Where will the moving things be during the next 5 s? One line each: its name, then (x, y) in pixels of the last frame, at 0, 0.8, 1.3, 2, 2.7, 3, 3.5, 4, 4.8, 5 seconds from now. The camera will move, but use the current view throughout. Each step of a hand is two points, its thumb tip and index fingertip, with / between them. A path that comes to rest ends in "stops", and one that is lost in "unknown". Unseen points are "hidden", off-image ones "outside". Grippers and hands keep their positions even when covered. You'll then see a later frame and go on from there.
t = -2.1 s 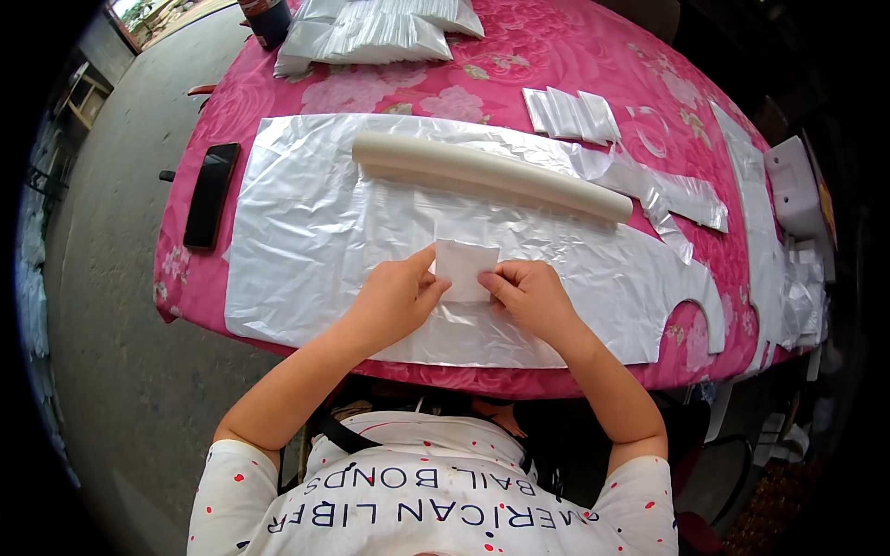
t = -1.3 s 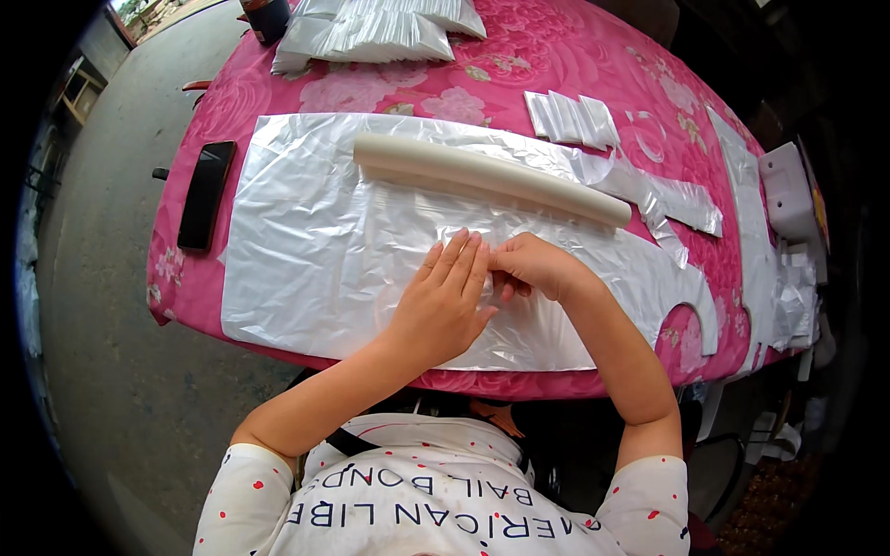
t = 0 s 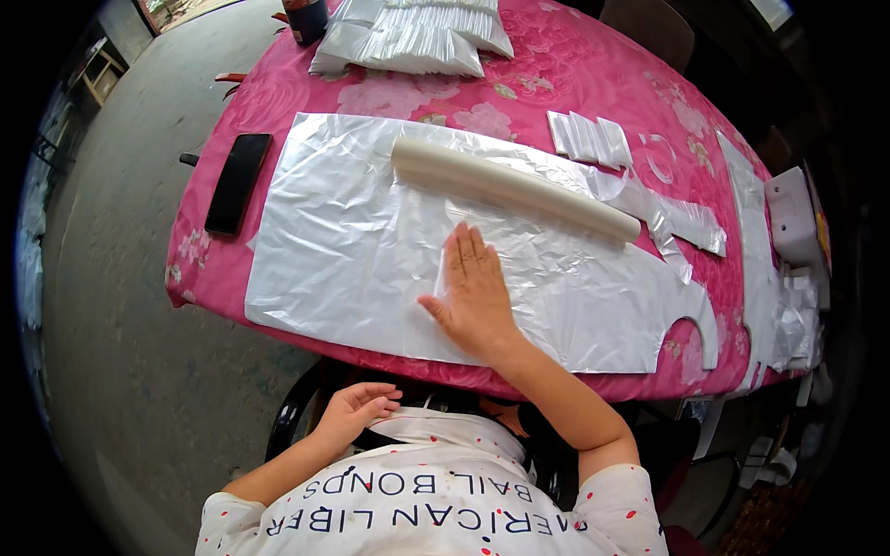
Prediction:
folded white plastic square: hidden (570, 172) (581, 147) hidden hidden hidden hidden hidden hidden hidden
small stack of folded white plastic squares: (590, 140) (590, 140) (573, 146) (564, 238) (537, 273) (527, 332) (507, 229) (497, 121) (476, 65) (477, 62)
left hand: (384, 400)/(395, 389) (464, 267)/(470, 226) (572, 129)/(560, 136) (575, 272)/(546, 209) (531, 318)/(538, 241) (486, 342)/(574, 227) (484, 246)/(511, 211) (491, 138)/(501, 108) (461, 97)/(468, 50) (460, 92)/(472, 46)
right hand: (419, 302)/(453, 239) (588, 179)/(587, 177) (592, 149)/(598, 155) (550, 265)/(578, 188) (516, 310)/(517, 267) (548, 351)/(483, 325) (551, 275)/(511, 234) (513, 176)/(522, 128) (482, 104)/(491, 74) (483, 101)/(493, 70)

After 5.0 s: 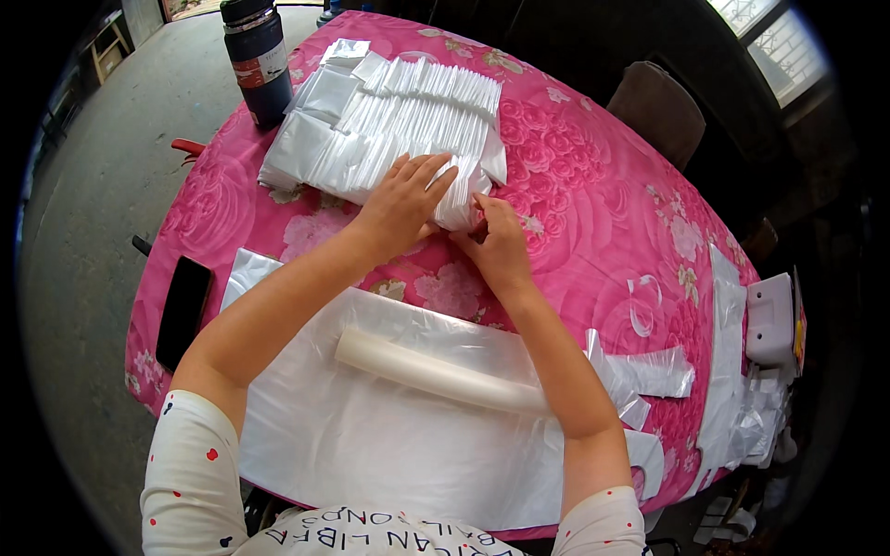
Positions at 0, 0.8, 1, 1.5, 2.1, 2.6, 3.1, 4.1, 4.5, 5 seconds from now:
white plastic apron: (424, 417) (424, 417) (424, 417) (433, 399) (440, 410) stops
left hand: (432, 224)/(455, 169) (392, 371)/(412, 329) (385, 420)/(402, 391) (368, 437)/(373, 409) (376, 431)/(381, 405) (383, 447)/(390, 420) (385, 452)/(391, 425) (384, 442)/(389, 420) (368, 489)/(383, 476) (328, 510)/(336, 498)
right hand: (458, 236)/(476, 197) (573, 365)/(599, 334) (592, 386)/(610, 364) (623, 375)/(628, 372) (617, 409)/(633, 392) (544, 169)/(540, 159) (508, 137)/(494, 136) (581, 403)/(565, 386) unknown

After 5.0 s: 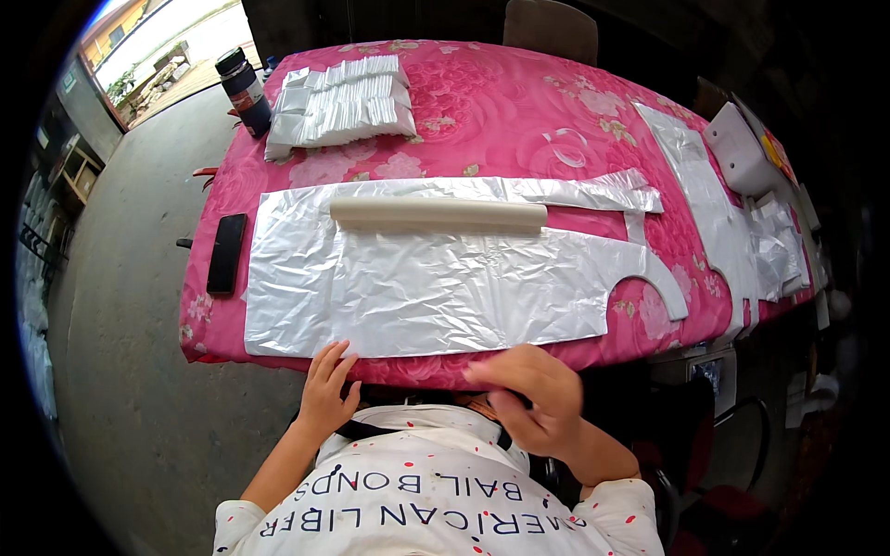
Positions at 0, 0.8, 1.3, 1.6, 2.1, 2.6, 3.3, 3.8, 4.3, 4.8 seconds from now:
cream plastic tube: (438, 214) (438, 214) (438, 214) (438, 214) (460, 273) (468, 281) (476, 284) (493, 280) (498, 290) (492, 286)
white plastic apron: (431, 272) (431, 272) (431, 272) (440, 267) (444, 273) (410, 266) (412, 279) (404, 273) (412, 273) (400, 278)
left hand: (355, 385)/(355, 358) (374, 334)/(362, 289) (376, 333)/(363, 291) (419, 286)/(420, 246) (455, 275)/(477, 265) (478, 300)/(489, 284) (322, 291)/(326, 292) (320, 272)/(317, 248) (480, 291)/(477, 254) (477, 298)/(473, 260)
right hand: (488, 401)/(481, 380) (558, 281)/(570, 248) (654, 279)/(658, 263) (657, 278)/(658, 274) (635, 280)/(639, 274) (495, 293)/(494, 287) (494, 379)/(526, 359) (492, 382)/(508, 380) (493, 392)/(504, 392) (502, 197)/(493, 217)

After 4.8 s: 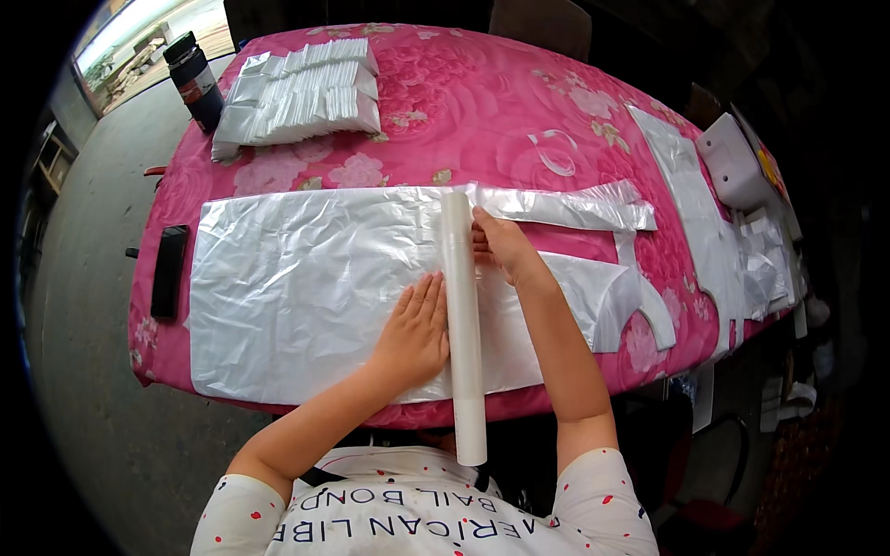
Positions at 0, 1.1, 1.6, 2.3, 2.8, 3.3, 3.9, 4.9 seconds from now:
cream plastic tube: (463, 317) (472, 319) (466, 318) (302, 316) (247, 303) (255, 311) (276, 283) (291, 278)
white plastic apron: (362, 292) (356, 288) (348, 295) (324, 290) (281, 286) (312, 267) (334, 231) (338, 243)
left hand: (445, 330)/(442, 286) (453, 325)/(448, 284) (421, 215)/(441, 221) (244, 345)/(252, 331) (276, 435)/(241, 401) (253, 459)/(294, 406) (300, 469)/(315, 424) (273, 405)/(330, 407)
right hand: (479, 210)/(466, 232) (248, 335)/(240, 283) (468, 375)/(470, 324) (309, 395)/(281, 363) (214, 335)/(203, 303) (237, 288)/(241, 262) (284, 374)/(270, 323) (296, 435)/(294, 409)

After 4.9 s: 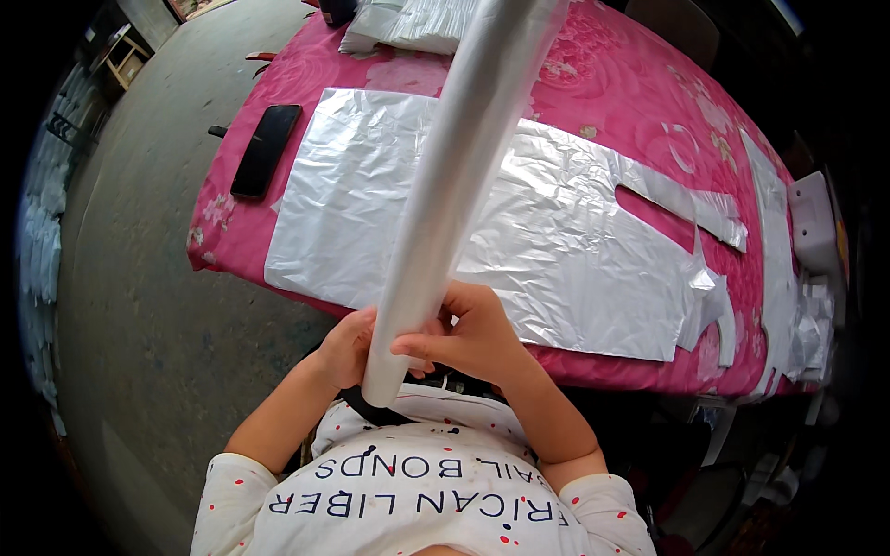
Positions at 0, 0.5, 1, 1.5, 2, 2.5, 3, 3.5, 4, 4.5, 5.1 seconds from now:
cream plastic tube: (452, 174) (409, 334) (419, 330) (421, 331) (380, 374) (507, 248) (507, 248) (650, 203) (521, 259) (545, 166) (545, 166)
white plastic apron: (456, 167) (441, 297) (448, 296) (450, 300) (568, 245) (524, 220) (513, 232) (511, 235) (506, 239) (503, 267) (506, 272)
left hand: (374, 311)/(432, 327) (382, 372)/(387, 376) (385, 388)/(386, 386) (378, 390)/(386, 391) (318, 409)/(330, 388) (480, 324)/(506, 278) (483, 379)/(502, 312) (478, 382)/(513, 328) (476, 364)/(513, 341) (465, 362)/(496, 343) (477, 319)/(497, 268)
right hand: (399, 349)/(401, 320) (414, 331)/(423, 308) (515, 223)/(527, 203) (519, 230)/(523, 237) (648, 188)/(647, 197) (574, 160)/(575, 166) (531, 234)/(534, 194) (650, 250)/(664, 216) (532, 282)/(519, 243) (542, 260)/(517, 226) (519, 298)/(515, 284)

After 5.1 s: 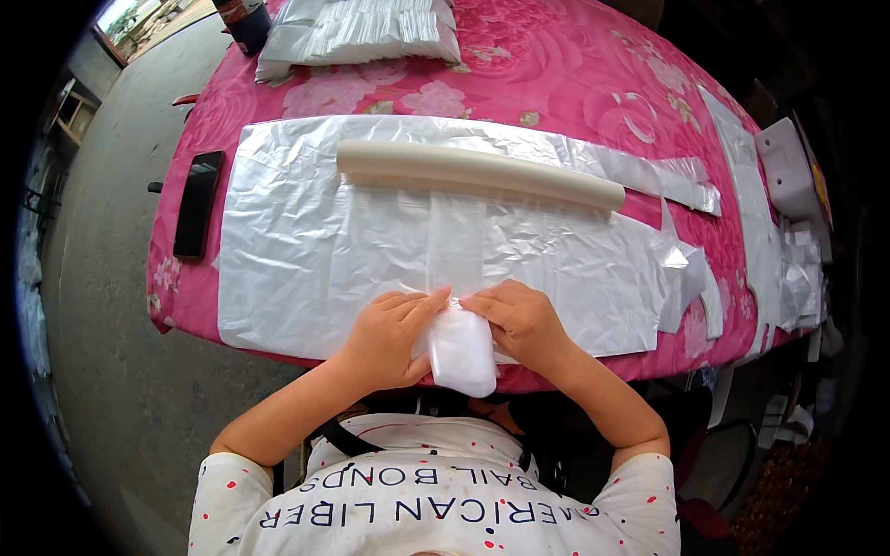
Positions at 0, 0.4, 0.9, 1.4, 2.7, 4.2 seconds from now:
white plastic apron: (458, 292) (454, 261) (454, 252) (461, 296) (472, 241) (503, 64)
left hand: (435, 346)/(446, 291) (457, 330)/(453, 268) (442, 309)/(450, 256) (433, 328)/(456, 301) (501, 304)/(470, 212) (369, 386)/(363, 351)
right hand: (477, 316)/(470, 302) (467, 274)/(484, 287) (480, 286)/(461, 248) (487, 311)/(469, 298) (479, 262)/(490, 270) (510, 88)/(507, 95)

